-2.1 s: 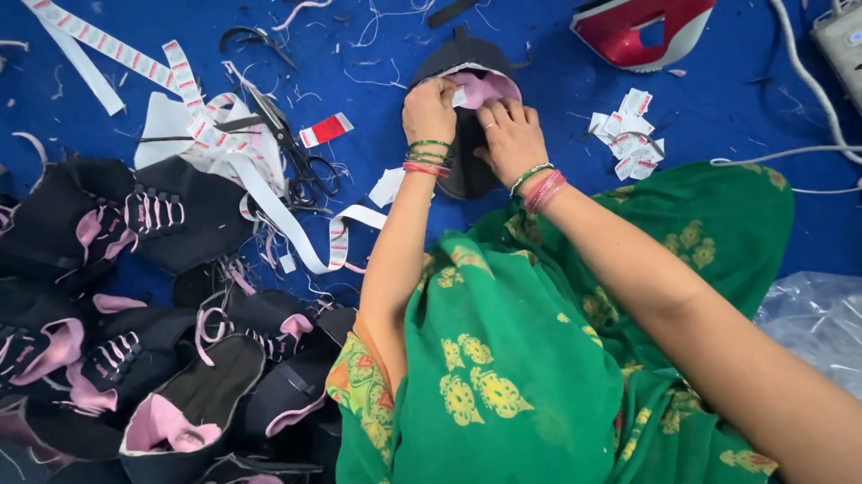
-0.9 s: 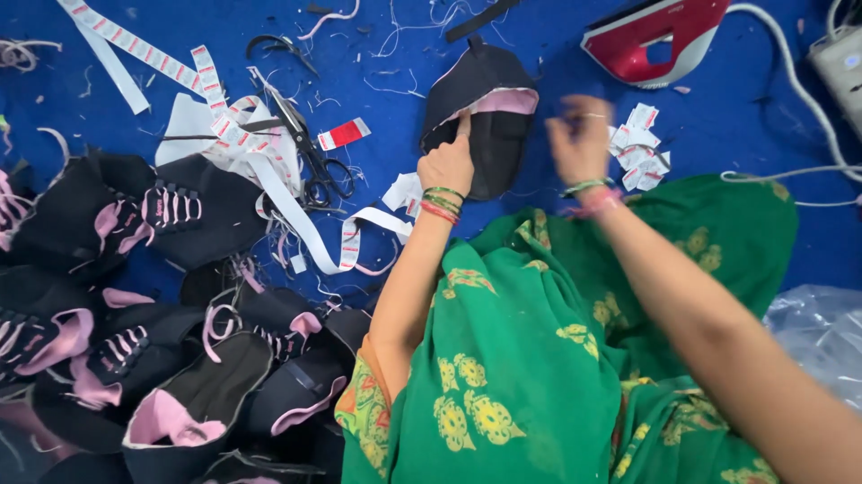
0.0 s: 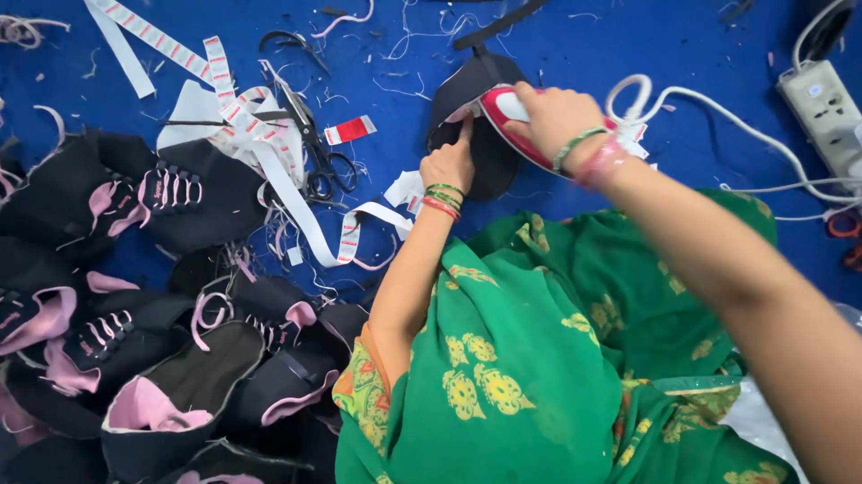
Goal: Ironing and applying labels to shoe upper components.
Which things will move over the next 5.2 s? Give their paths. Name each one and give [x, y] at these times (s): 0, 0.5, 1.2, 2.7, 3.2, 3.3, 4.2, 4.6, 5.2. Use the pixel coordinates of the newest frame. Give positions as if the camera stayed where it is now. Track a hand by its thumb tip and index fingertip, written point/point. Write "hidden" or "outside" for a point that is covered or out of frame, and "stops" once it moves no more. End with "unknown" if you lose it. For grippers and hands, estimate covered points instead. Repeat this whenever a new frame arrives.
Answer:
red and white electric iron: [541, 129] [537, 135] [524, 112] [507, 120] [513, 135] [501, 127] [527, 139] [508, 128] [583, 61]
left hand: [458, 151]/[469, 107] [463, 148]/[468, 112] [465, 141]/[464, 105] [465, 154]/[447, 106] stops
right hand: [506, 129]/[517, 91] [504, 121]/[520, 89] [488, 110]/[503, 75] [475, 121]/[487, 91] [489, 139]/[503, 107] [472, 121]/[484, 85] [497, 126]/[517, 96] [488, 120]/[500, 88] [595, 86]/[617, 58]

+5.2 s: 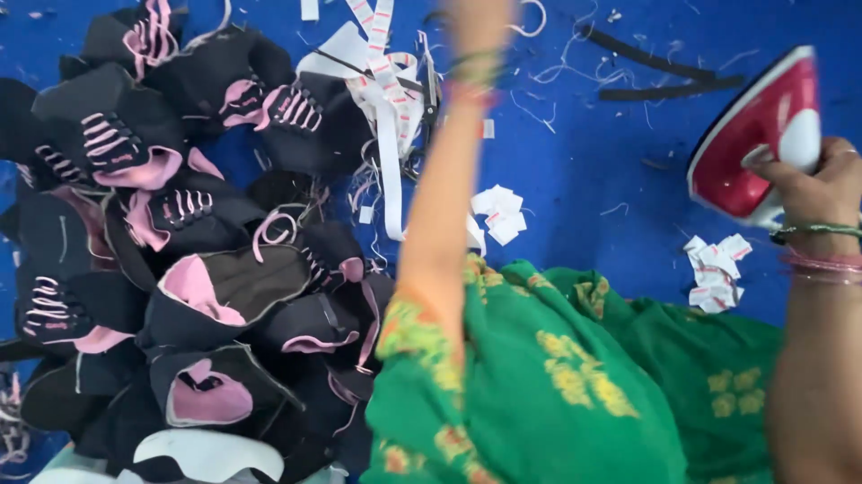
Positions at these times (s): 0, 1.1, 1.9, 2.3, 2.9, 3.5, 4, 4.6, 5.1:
navy shoe upper with pink lining: [310, 118] [633, 155] [605, 167] [604, 149] [623, 139] [623, 139] [606, 143] [624, 143] [616, 144]
small white label: hidden hidden hidden hidden hidden [512, 187] [510, 171] [606, 135] [603, 137]
right hand: [755, 170]/[789, 155] [596, 207]/[629, 178] [600, 215]/[636, 169] [583, 195]/[608, 134] [575, 242]/[572, 226] [533, 198]/[531, 181] [580, 189]/[605, 138] [591, 195]/[606, 148] [585, 198]/[607, 145]

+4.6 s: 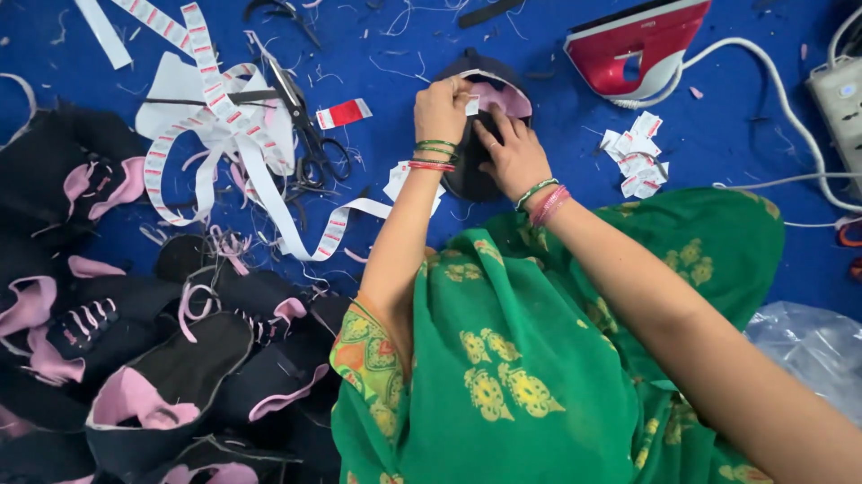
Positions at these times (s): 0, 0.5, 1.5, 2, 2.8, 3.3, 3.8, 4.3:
red and white electric iron: [636, 51] [636, 51] [597, 105] [529, 133] [514, 135] [515, 151] [502, 146] [524, 130]
left hand: [468, 91]/[471, 83] [460, 124]/[464, 113] [458, 155]/[467, 109] [464, 152]/[468, 110] [456, 156]/[447, 103] [454, 151]/[441, 96] [453, 153]/[442, 97] [453, 147]/[461, 103]
right hand: [486, 170]/[476, 121] [481, 176]/[477, 116] [601, 106]/[627, 80] [497, 122]/[503, 85] [481, 122]/[490, 87] [493, 146]/[501, 104] [481, 143]/[491, 102] [484, 125]/[500, 85]

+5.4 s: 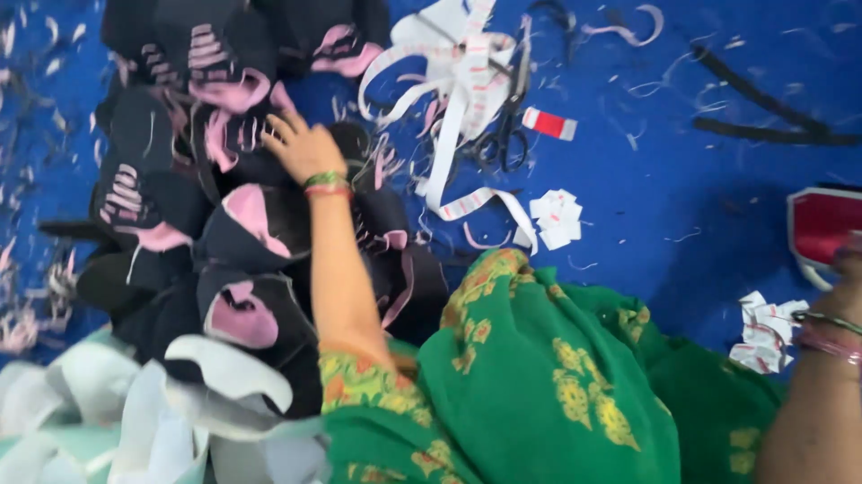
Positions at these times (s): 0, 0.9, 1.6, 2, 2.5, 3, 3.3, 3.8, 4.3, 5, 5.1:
red and white electric iron: [827, 235] outside stops
navy shoe upper with pink lining: [245, 141] outside [603, 95] [700, 161] [725, 245] [692, 227] [681, 221] [688, 222] [703, 225] [713, 224] [716, 221]
small white label: hidden hidden hidden hidden hidden hidden hidden [558, 208] [659, 235] [687, 215] [681, 214]
left hand: [322, 133]/[308, 128] [291, 3]/outside [414, 123]/[373, 61] [620, 167]/[631, 143] [647, 238]/[639, 222] [580, 189]/[571, 191] [476, 153]/[489, 134] [545, 212]/[555, 204] [661, 218]/[671, 217] [680, 210]/[685, 209] [670, 214]/[687, 208]
right hand: [829, 254]/[843, 244] [616, 217]/[633, 182] [614, 124]/[611, 113] [721, 200]/[731, 170] [747, 223]/[749, 219] [640, 261]/[682, 216] [635, 255]/[671, 211] [640, 259]/[677, 214] [645, 263]/[681, 221] stops

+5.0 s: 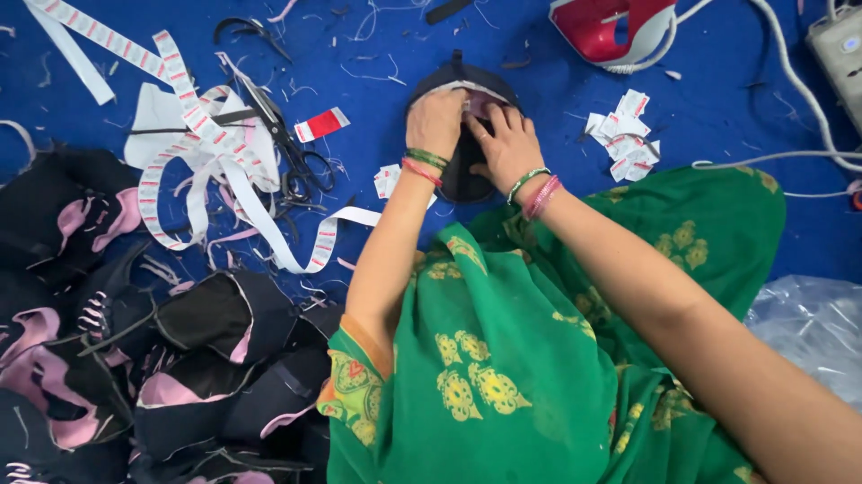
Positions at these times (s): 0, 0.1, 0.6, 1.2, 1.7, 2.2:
red and white electric iron: [614, 30] [614, 30] [614, 30] [609, 25] [506, 155] [513, 157]
small white label: [467, 106] [461, 113] [446, 118] [466, 112] hidden hidden
left hand: [459, 107]/[462, 102] [453, 119]/[460, 103] [454, 143]/[457, 114] stops
right hand: [476, 172]/[467, 114] [474, 172]/[466, 113] [480, 168]/[469, 112] [617, 28]/[654, 2] [487, 142]/[496, 99] [485, 127]/[502, 95]

